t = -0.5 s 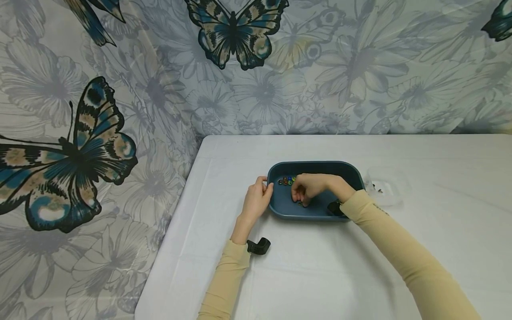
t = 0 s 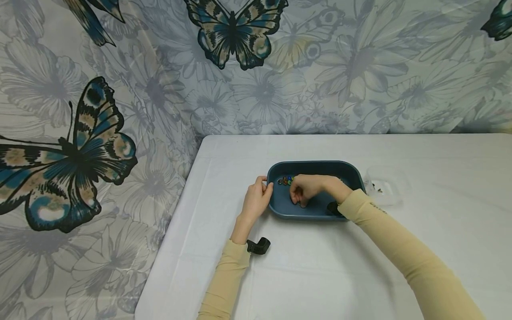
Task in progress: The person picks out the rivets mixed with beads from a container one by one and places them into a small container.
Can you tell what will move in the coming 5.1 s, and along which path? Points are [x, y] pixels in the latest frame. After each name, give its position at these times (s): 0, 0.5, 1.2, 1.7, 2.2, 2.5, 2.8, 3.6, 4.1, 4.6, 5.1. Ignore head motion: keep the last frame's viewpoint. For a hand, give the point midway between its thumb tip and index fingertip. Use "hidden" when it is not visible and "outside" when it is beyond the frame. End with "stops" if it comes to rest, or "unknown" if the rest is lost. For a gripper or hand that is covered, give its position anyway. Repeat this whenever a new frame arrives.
small metal rivet: hidden hidden hidden [299, 201] [303, 199] [306, 195] [309, 195] [319, 189] [327, 186] [337, 185] [348, 184]
right hand: [306, 206] [306, 207] [307, 206] [306, 202] [310, 199] [313, 195] [315, 194] [326, 189] [334, 187] [343, 184] [355, 183]

